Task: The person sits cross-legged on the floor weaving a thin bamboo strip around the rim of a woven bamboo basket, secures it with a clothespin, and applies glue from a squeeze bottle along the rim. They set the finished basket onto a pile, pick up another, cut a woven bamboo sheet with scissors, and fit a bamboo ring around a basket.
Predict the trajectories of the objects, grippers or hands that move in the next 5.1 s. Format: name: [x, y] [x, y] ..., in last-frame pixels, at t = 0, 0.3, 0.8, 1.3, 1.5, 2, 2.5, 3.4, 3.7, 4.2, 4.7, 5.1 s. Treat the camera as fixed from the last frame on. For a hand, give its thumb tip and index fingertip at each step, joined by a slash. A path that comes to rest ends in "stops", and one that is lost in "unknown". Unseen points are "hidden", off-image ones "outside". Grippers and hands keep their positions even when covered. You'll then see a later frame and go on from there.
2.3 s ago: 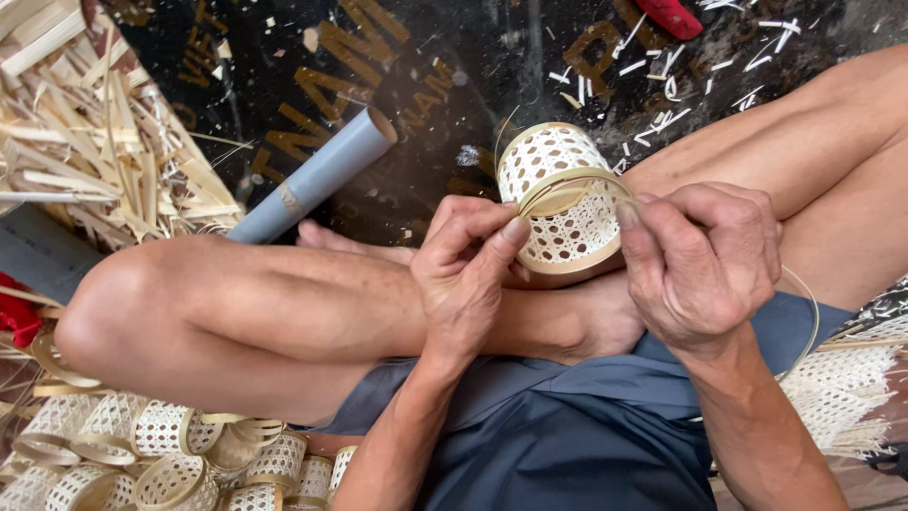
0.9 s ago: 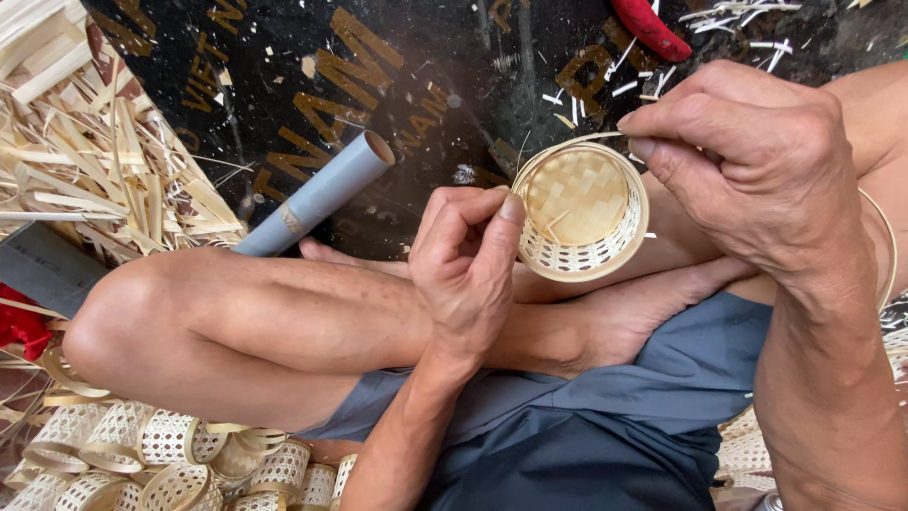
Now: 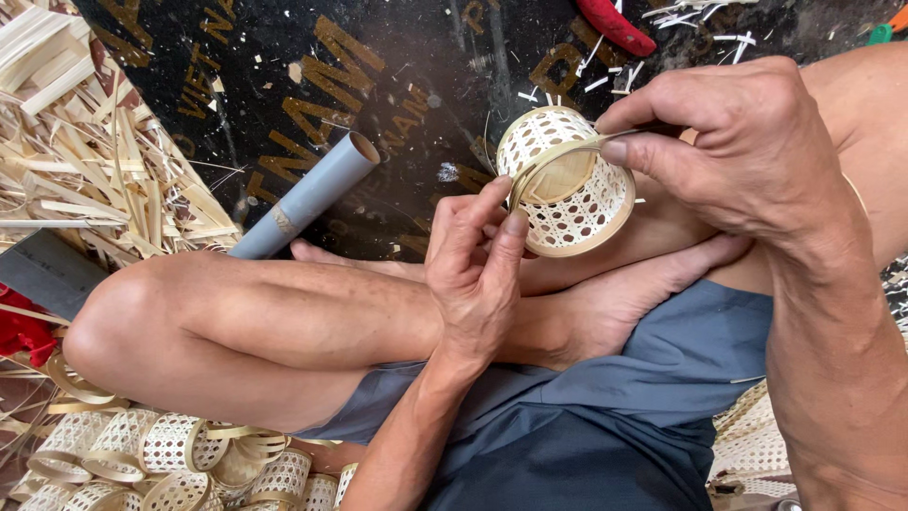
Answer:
small woven bamboo basket: [565, 180] [568, 180] [571, 180] [569, 176] [565, 176] [560, 179] [558, 180] [544, 184] [536, 187] [564, 229] [549, 221] [537, 222]
thin bamboo strip: [589, 141] [591, 139] [595, 131] [585, 134] [578, 138] [567, 146] [544, 163] [540, 163] [536, 162] outside [764, 86] [501, 173]
left hand: [523, 218]/[506, 180] [522, 218]/[512, 179] [523, 213]/[496, 154] [524, 211]/[507, 156] [529, 214]/[505, 161] [528, 212]/[514, 180] [531, 213]/[514, 191] [529, 210]/[513, 199] [522, 211]/[512, 200] [506, 206]/[511, 196] [502, 190]/[509, 180] [469, 194]/[471, 185]
right hand: [609, 147]/[610, 116] [615, 145]/[617, 117] [608, 139]/[603, 96] [610, 153]/[605, 111] [602, 154]/[602, 123] [586, 151]/[589, 131] [576, 162]/[567, 140] [557, 159]/[563, 149] [560, 167]/[555, 170] [560, 194]/[571, 170] [550, 181]/[562, 167] [525, 149]/[539, 145]

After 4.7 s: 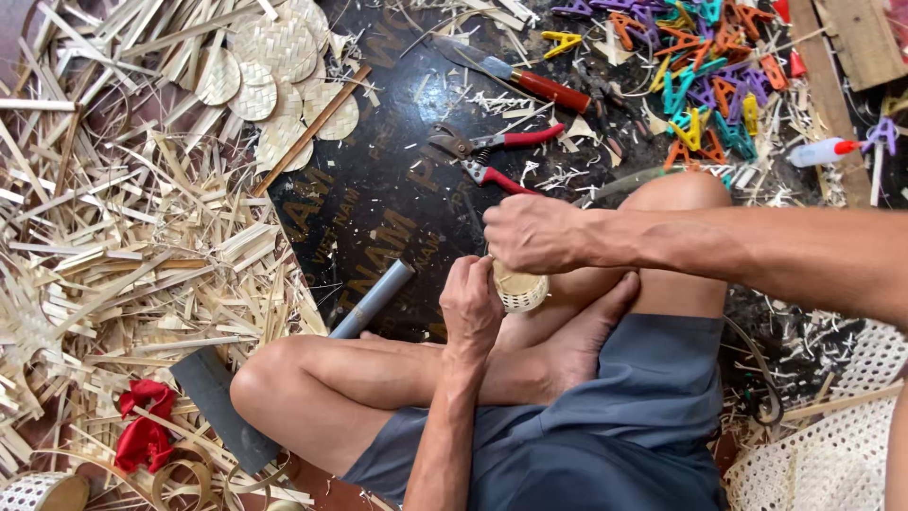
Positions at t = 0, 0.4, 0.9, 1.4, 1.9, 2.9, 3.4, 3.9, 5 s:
thin bamboo strip: [596, 193] [481, 251] hidden hidden hidden hidden hidden hidden hidden
left hand: [488, 269]/[489, 260] [467, 268]/[466, 261] [479, 275]/[478, 270] [482, 277]/[481, 273] [483, 272]/[480, 271] [486, 273]/[479, 278] [485, 265]/[482, 268] [484, 263]/[482, 265] [481, 275]/[476, 272]
right hand: [514, 261]/[518, 252] [489, 235]/[495, 232] [536, 159]/[536, 152] [503, 255]/[504, 257] [507, 261]/[520, 264] [505, 272]/[508, 265] [498, 247]/[504, 256] [492, 257]/[497, 250] [529, 273]/[535, 265]

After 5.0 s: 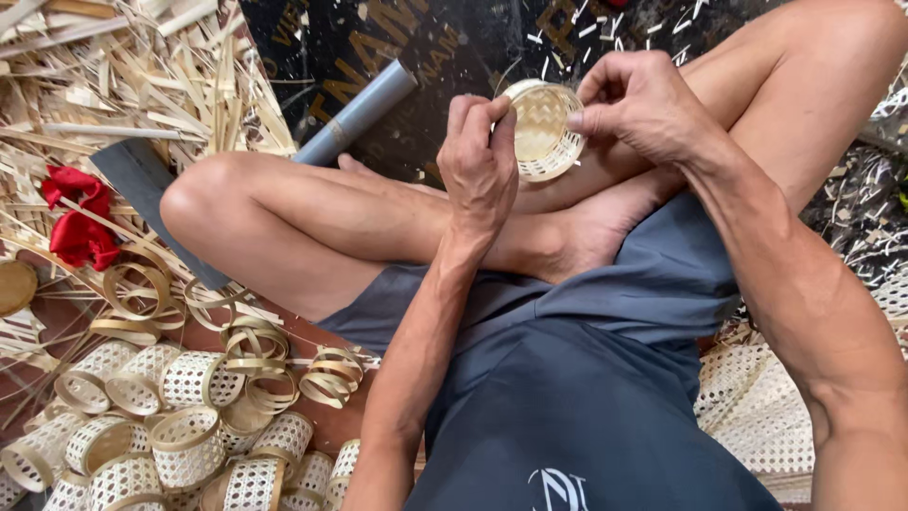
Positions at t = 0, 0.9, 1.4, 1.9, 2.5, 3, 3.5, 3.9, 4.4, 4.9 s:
small woven bamboo basket: [541, 129] [544, 126] [540, 140] [531, 115] [486, 126] [509, 158] [503, 122] [554, 183] [539, 215] [577, 244]
yellow clothespin: hidden hidden hidden hidden hidden hidden outside [607, 220] [605, 238] [707, 241]
left hand: [509, 111]/[503, 104] [507, 102]/[505, 97] [505, 109]/[503, 105] [484, 97]/[481, 95] [441, 109]/[437, 99] [483, 142]/[484, 128] [488, 161]/[491, 113] [560, 219]/[563, 175] [559, 245]/[554, 194] [611, 321]/[571, 256]
right hand: [570, 121]/[580, 111] [543, 75]/[546, 78] [522, 107]/[540, 104] [576, 49]/[566, 17] [670, 83]/[661, 73] unknown

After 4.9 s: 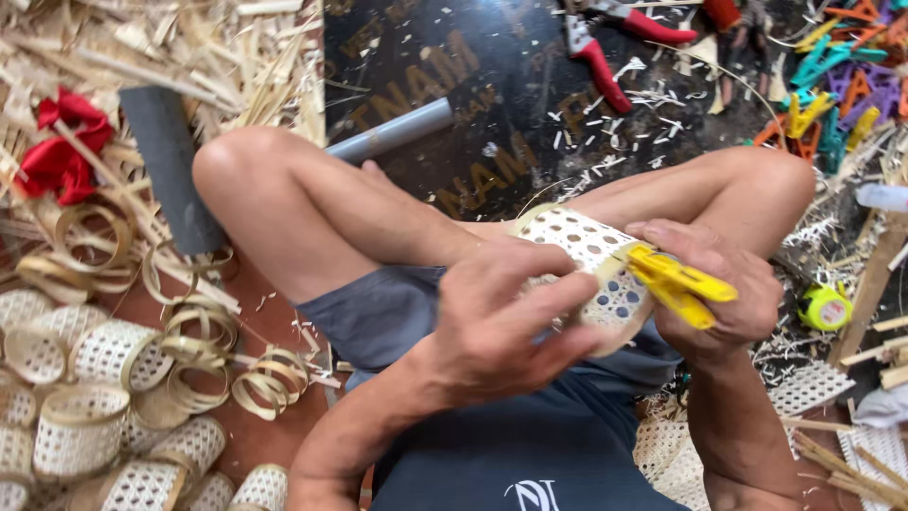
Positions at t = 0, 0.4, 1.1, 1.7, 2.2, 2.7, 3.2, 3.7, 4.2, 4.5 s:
small woven bamboo basket: [582, 273] [590, 319] [597, 256] [598, 243] [550, 245] [551, 276] [572, 296] [564, 294] [569, 307] [568, 305]
yellow clothespin: [678, 284] [685, 290] [674, 210] [694, 221] [611, 213] [616, 263] [613, 339] [608, 336] [630, 347] [627, 341]
glue squeeze bottle with red cap: [884, 197] [884, 197] [884, 197] [884, 197] [830, 203] [826, 214] stops
left hand: [602, 334]/[591, 269] [552, 400]/[591, 247] [585, 336]/[570, 214] [601, 285]/[597, 234] [562, 296]/[535, 235] [549, 318]/[538, 272] [537, 320]/[565, 311] [539, 319]/[560, 305] [537, 329]/[566, 323] [540, 332]/[567, 326]
right hand: [647, 253]/[656, 227] [650, 286]/[632, 251] [897, 208]/[903, 186] [894, 174]/[877, 158] [805, 193]/[841, 179] [824, 262]/[854, 256] [604, 331]/[599, 327] [594, 326]/[612, 337] [607, 322]/[588, 323] [600, 306]/[590, 319]

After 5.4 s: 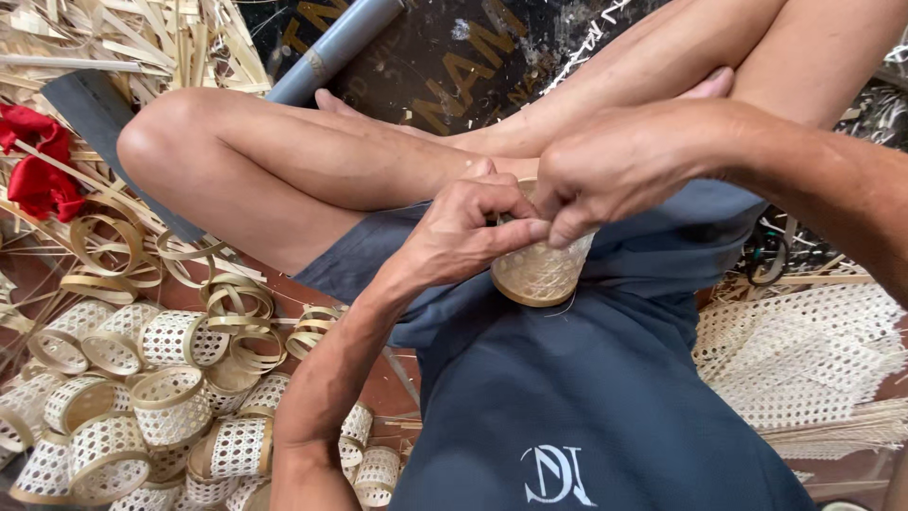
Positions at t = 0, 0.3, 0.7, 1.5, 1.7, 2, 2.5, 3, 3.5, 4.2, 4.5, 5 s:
small woven bamboo basket: [542, 253] [530, 244] [521, 249] [512, 246] [511, 246] [512, 246] [514, 244] [517, 253] [510, 250] [508, 245] [515, 213] [525, 196]
yellow clothespin: [634, 205] [620, 199] [639, 177] [667, 144] [673, 138] [712, 139] [546, 236] [520, 222] [498, 210] [495, 219] [532, 249] [521, 226]
left hand: [540, 232]/[527, 232] [515, 248]/[500, 246] [517, 259]/[478, 257] [501, 258]/[493, 254] [498, 259]/[489, 257] [504, 260]/[496, 260] [512, 249]/[499, 251] [515, 251]/[501, 250] [494, 247]/[485, 246] [493, 251]/[484, 249] [518, 285]/[503, 259] [483, 244]/[478, 139]
right hand: [562, 227]/[577, 218] [579, 195]/[559, 185] [549, 257]/[544, 232] [612, 163]/[619, 153] [675, 138]/[682, 127] [714, 168]/[708, 138] [575, 245]/[571, 213] [524, 250]/[503, 225] [505, 205]/[482, 183] [524, 145]/[500, 107] [585, 206]/[551, 139] [604, 183]/[559, 117]

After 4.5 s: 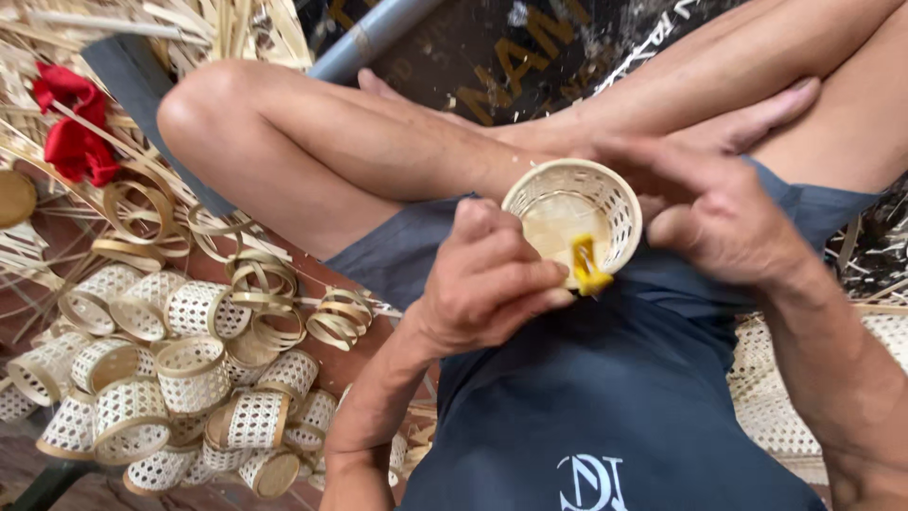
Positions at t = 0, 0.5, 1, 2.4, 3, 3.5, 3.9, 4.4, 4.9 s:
small woven bamboo basket: [572, 224] [585, 207] [626, 243] [629, 252] [588, 215] [623, 172] [618, 194] [628, 226] [627, 232]
yellow clothespin: [587, 265] [577, 239] [683, 331] [713, 315] [640, 236] [650, 57] [655, 66] [666, 97] [674, 113]
glue squeeze bottle with red cap: hidden hidden hidden hidden outside outside outside [878, 251] [866, 254]
left hand: [567, 301]/[555, 274] [534, 255]/[532, 136] [576, 336]/[571, 171] [600, 328]/[611, 211] [591, 296]/[578, 144] [575, 219]/[608, 111] [546, 225]/[613, 145] [537, 249]/[631, 171] [540, 255]/[632, 178]
right hand: [653, 225]/[615, 145] [691, 208]/[634, 124] [737, 210]/[654, 159] [620, 247]/[649, 212] outside outside outside [849, 276]/outside [828, 284]/[907, 193]

